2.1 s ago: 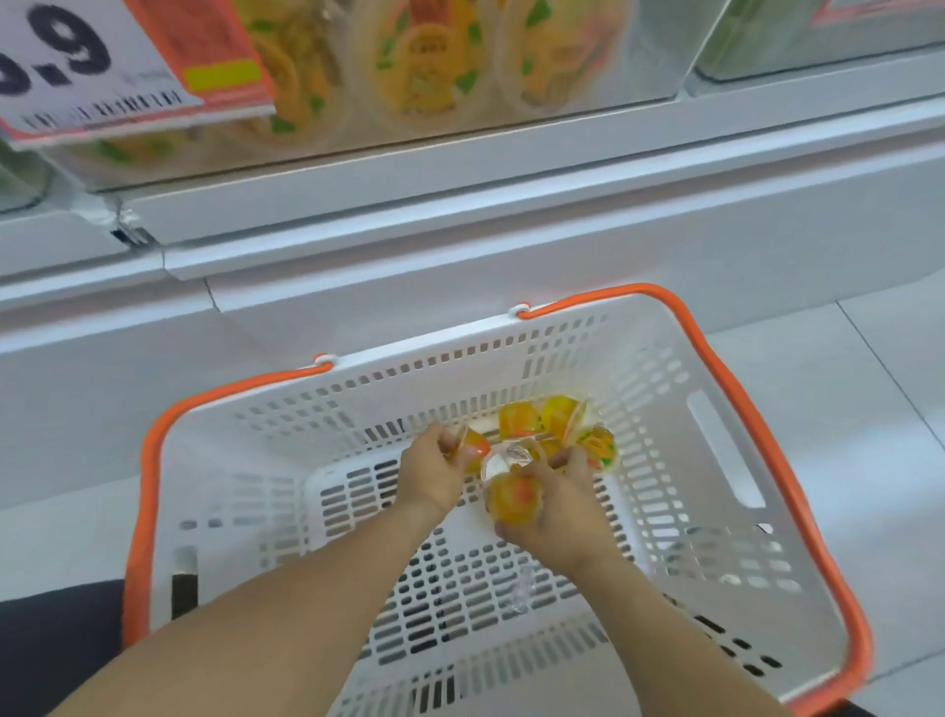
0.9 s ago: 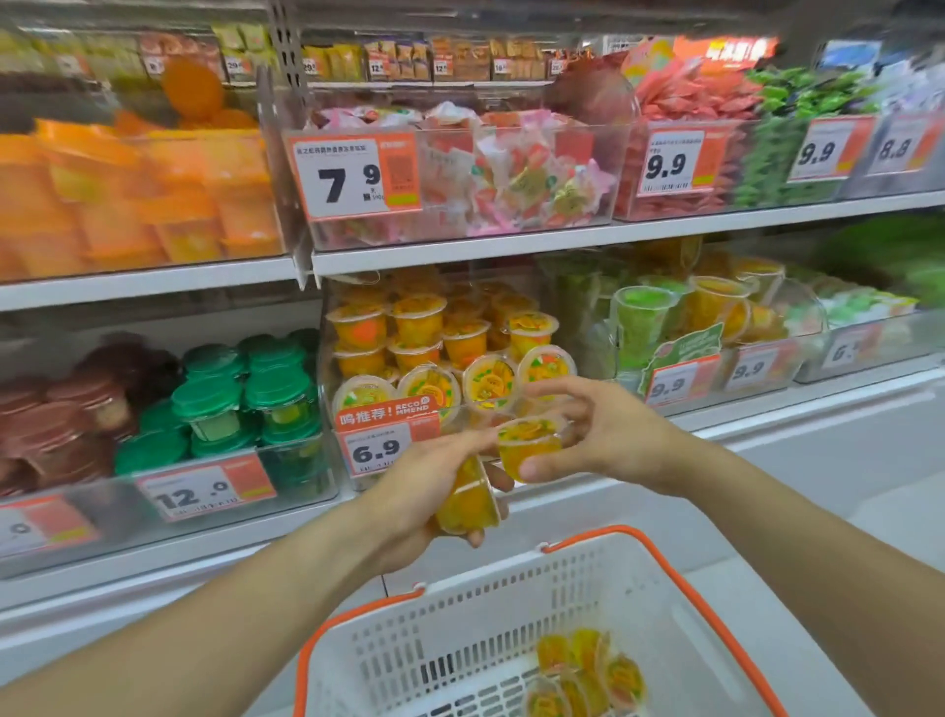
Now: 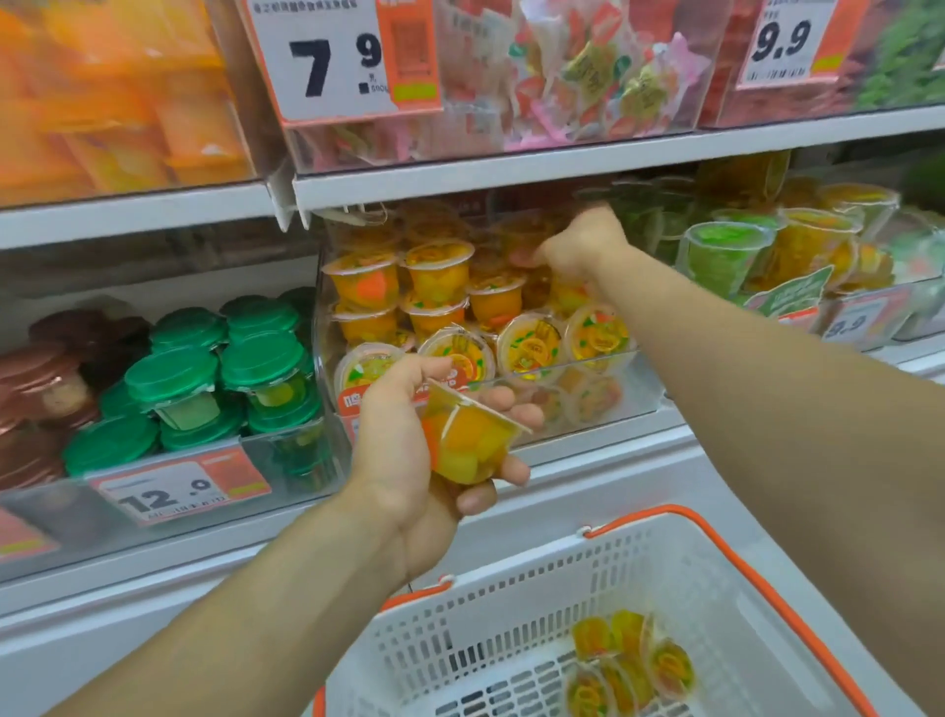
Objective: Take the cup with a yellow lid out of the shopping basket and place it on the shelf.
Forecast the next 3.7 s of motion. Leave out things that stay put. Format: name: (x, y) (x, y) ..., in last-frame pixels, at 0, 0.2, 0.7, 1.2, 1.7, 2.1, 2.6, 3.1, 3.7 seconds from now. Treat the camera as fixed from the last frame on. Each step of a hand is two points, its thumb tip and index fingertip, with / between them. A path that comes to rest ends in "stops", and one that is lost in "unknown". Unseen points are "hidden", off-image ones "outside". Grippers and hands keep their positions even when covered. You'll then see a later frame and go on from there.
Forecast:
yellow-lidded fruit jelly cup: (524, 241) (531, 238) (488, 225) (488, 219) (488, 219) (488, 219) (488, 219) hidden hidden
yellow-lidded fruit jelly cup: (470, 436) (449, 462) (481, 445) (530, 366) (533, 244) (503, 240) (502, 240) hidden hidden
yellow-lidded fruit jelly cup: (588, 695) (588, 695) (588, 695) (588, 695) (588, 695) (588, 695) (588, 695) (593, 699) outside
left hand: (454, 368)/(513, 408) (444, 390)/(495, 430) (461, 380)/(510, 409) (492, 310)/(554, 319) (530, 372)/(545, 376) (505, 392)/(534, 399) (564, 676)/(535, 692) outside/(571, 637) outside
right hand: (498, 258)/(546, 236) (511, 258)/(554, 222) (504, 220)/(524, 191) (546, 318)/(524, 313) (516, 285)/(548, 221) (486, 259)/(516, 220) (561, 545)/(558, 540) (680, 712)/(652, 657) outside/(613, 660)

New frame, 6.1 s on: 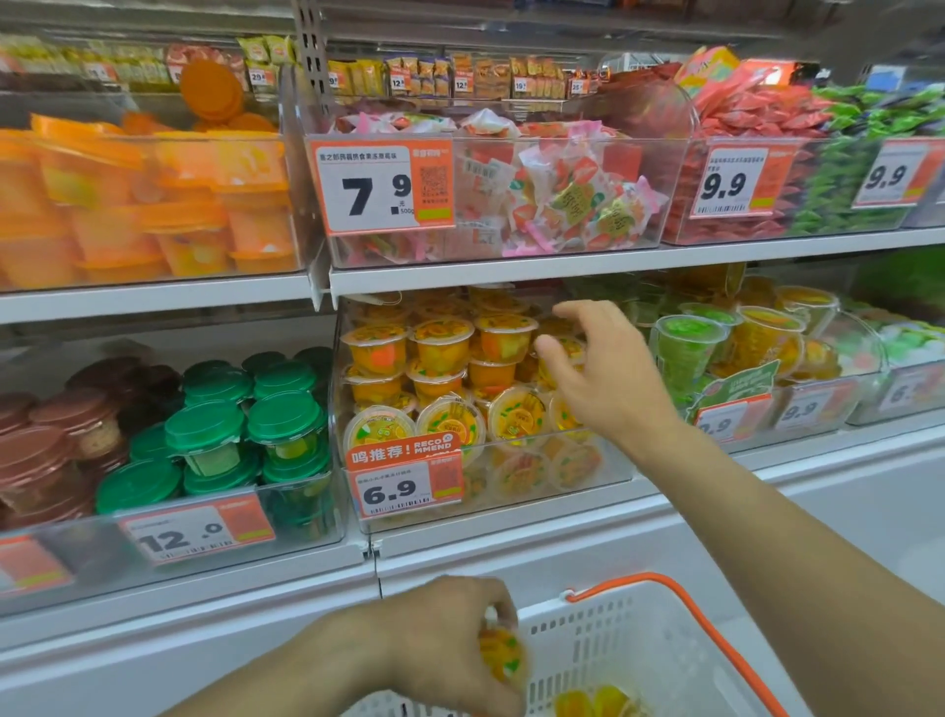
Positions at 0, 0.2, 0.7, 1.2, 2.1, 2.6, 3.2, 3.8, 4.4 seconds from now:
yellow-lidded fruit jelly cup: hidden (541, 591) outside outside (643, 425) (561, 309) (540, 301) stops
yellow-lidded fruit jelly cup: (573, 705) (573, 705) hidden hidden (604, 526) (562, 556) (572, 538) (600, 461) (556, 320)

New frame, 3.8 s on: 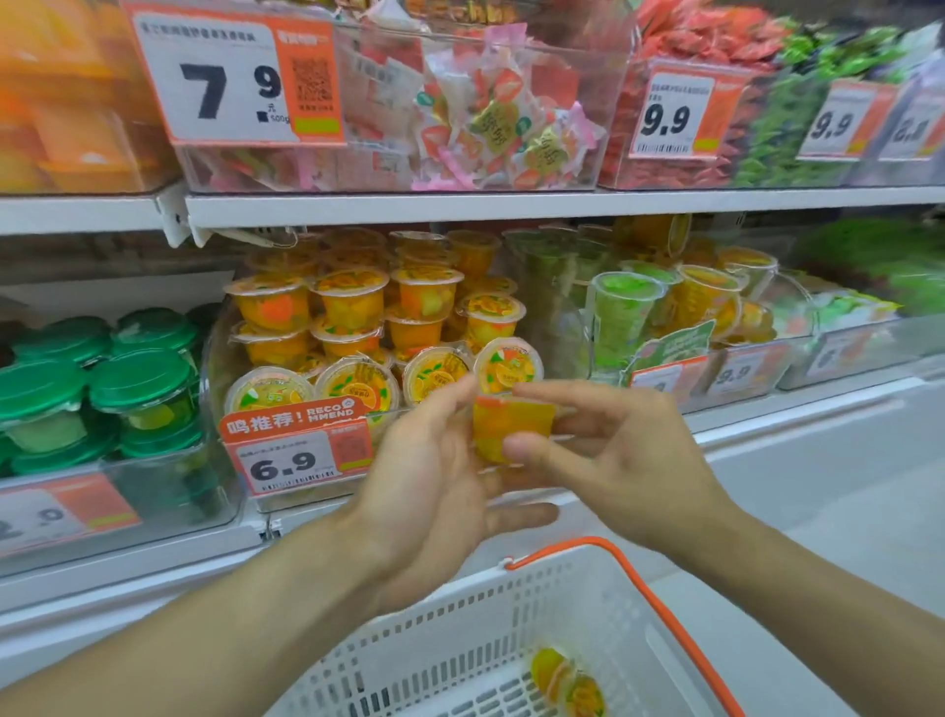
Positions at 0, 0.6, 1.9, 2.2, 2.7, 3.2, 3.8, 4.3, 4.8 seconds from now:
yellow-lidded fruit jelly cup: (511, 426) (488, 274) hidden hidden hidden (502, 269) stops
yellow-lidded fruit jelly cup: (583, 698) hidden hidden outside outside (601, 514) (513, 292) (510, 284) (547, 337)
yellow-lidded fruit jelly cup: (551, 670) (551, 670) (551, 670) (551, 670) (530, 666) (489, 659) (490, 501) (489, 477) (476, 417)
left hand: (481, 383)/(556, 408) (487, 454)/(513, 474) outside/(493, 708) (508, 707)/(526, 652) outside/(539, 712) (535, 708)/(514, 630) (552, 536)/(504, 457) (546, 506)/(487, 419) (539, 442)/(468, 377)
right hand: (509, 447)/(508, 388) (473, 271)/(501, 255) outside/(564, 669) outside/(565, 690) outside (613, 569)/(567, 491) (482, 297)/(524, 271) (477, 304)/(519, 261) (554, 348)/(549, 310)

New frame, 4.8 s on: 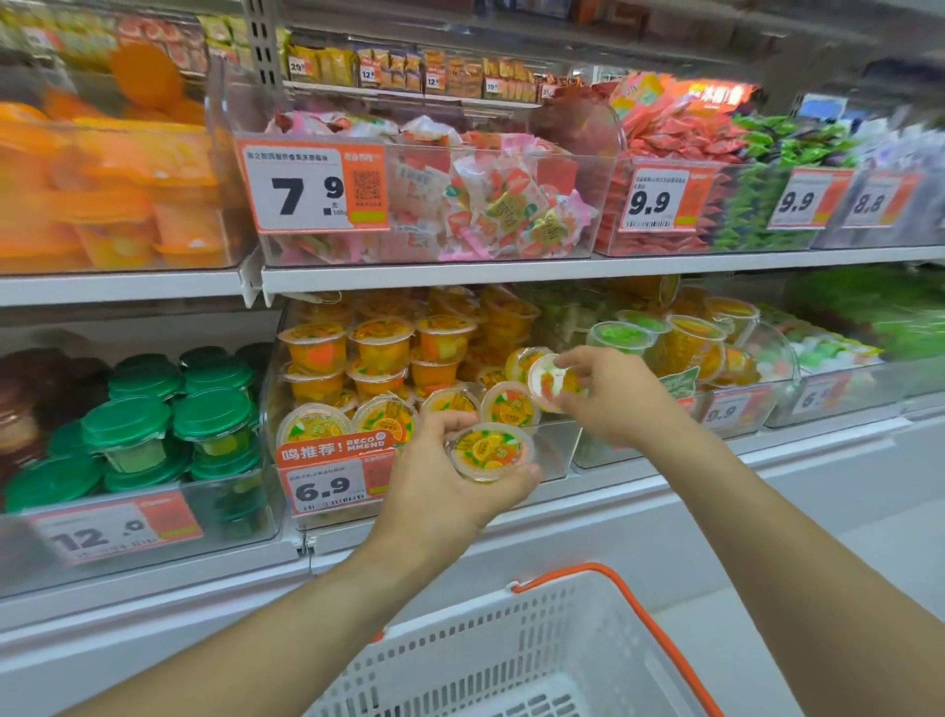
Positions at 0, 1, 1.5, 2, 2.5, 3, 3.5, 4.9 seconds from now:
yellow-lidded fruit jelly cup: (549, 381) (530, 405) (536, 383) hidden hidden hidden hidden hidden
yellow-lidded fruit jelly cup: (489, 451) (494, 471) (490, 470) (485, 448) (466, 475) (475, 486) (470, 475) outside
left hand: (541, 473)/(482, 417) (548, 486)/(501, 446) (526, 492)/(492, 436) (535, 457)/(484, 434) (515, 493)/(469, 466) (522, 508)/(477, 473) (518, 496)/(471, 466) outside
right hand: (555, 391)/(551, 357) (525, 425)/(538, 388) (556, 359)/(562, 353) (499, 406)/(505, 386) (519, 406)/(517, 377) (520, 386)/(484, 369) (527, 379)/(505, 366) outside

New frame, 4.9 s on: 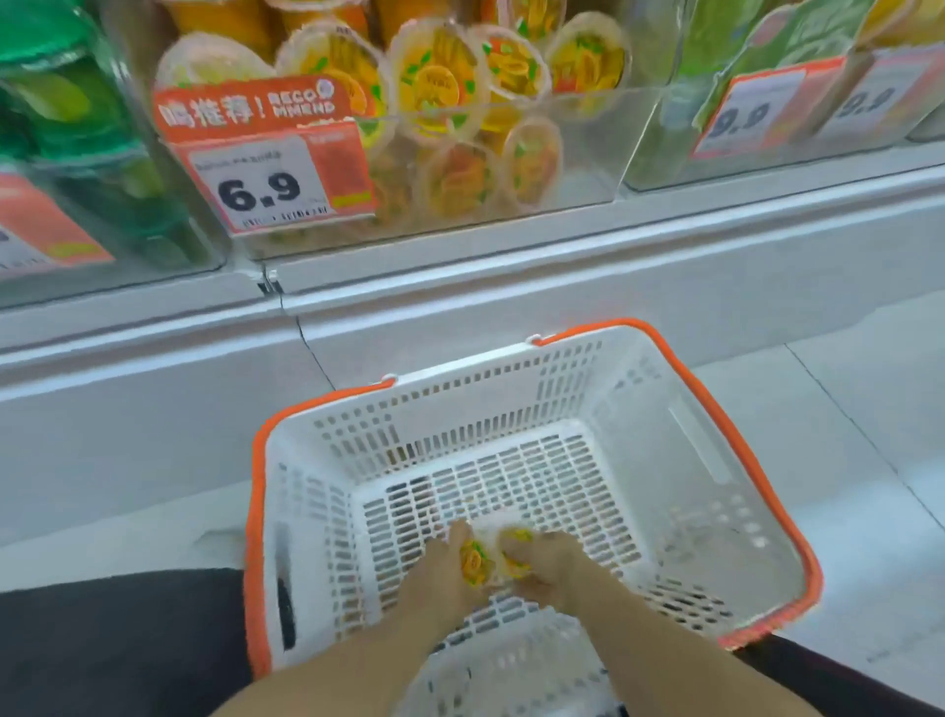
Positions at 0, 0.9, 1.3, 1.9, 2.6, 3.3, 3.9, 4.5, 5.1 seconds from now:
left hand: (503, 588)/(475, 536) (586, 93)/(560, 123) (550, 85)/outside outside outside outside outside stops
right hand: (499, 547)/(514, 553) (603, 27)/(594, 36) (499, 18)/outside outside outside outside outside outside outside

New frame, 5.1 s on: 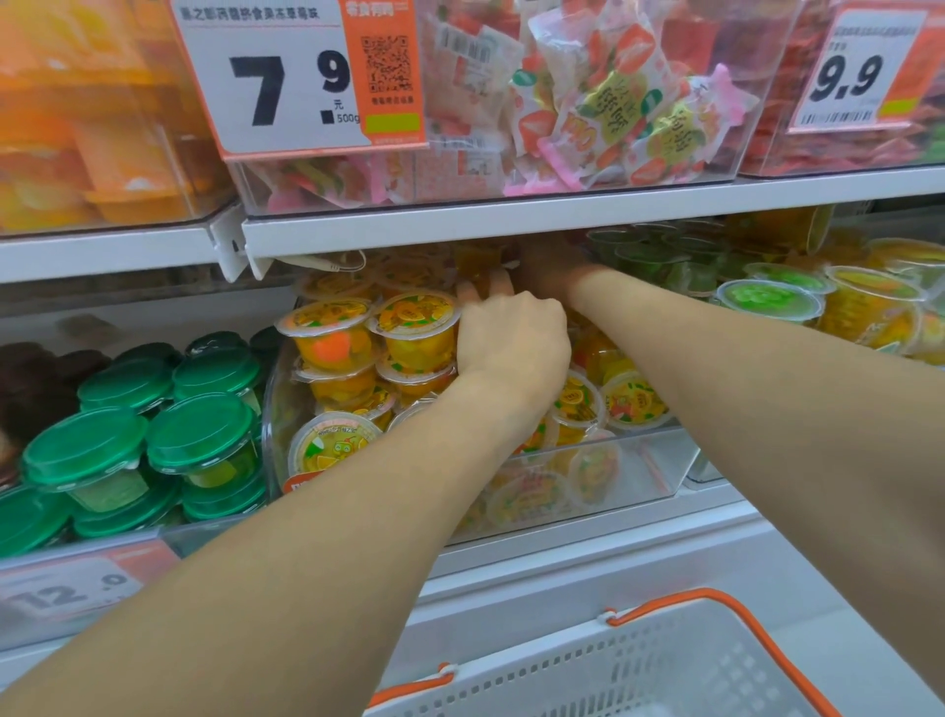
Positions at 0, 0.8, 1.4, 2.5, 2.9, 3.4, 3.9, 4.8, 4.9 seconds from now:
left hand: (544, 326)/(538, 340) (573, 320)/(540, 335) (574, 350)/(543, 320) (550, 350)/(530, 345) (554, 345)/(532, 347) (566, 341)/(539, 311) (578, 344)/(554, 309) (584, 389)/(562, 335) (580, 396)/(555, 339)
right hand: (501, 262)/(497, 244) (563, 285)/(560, 268) (546, 282)/(536, 269) (588, 253)/(579, 231) (583, 226)/(591, 211) (560, 237)/(556, 238) (523, 253)/(530, 249) (594, 364)/(602, 367) (599, 362)/(600, 363)

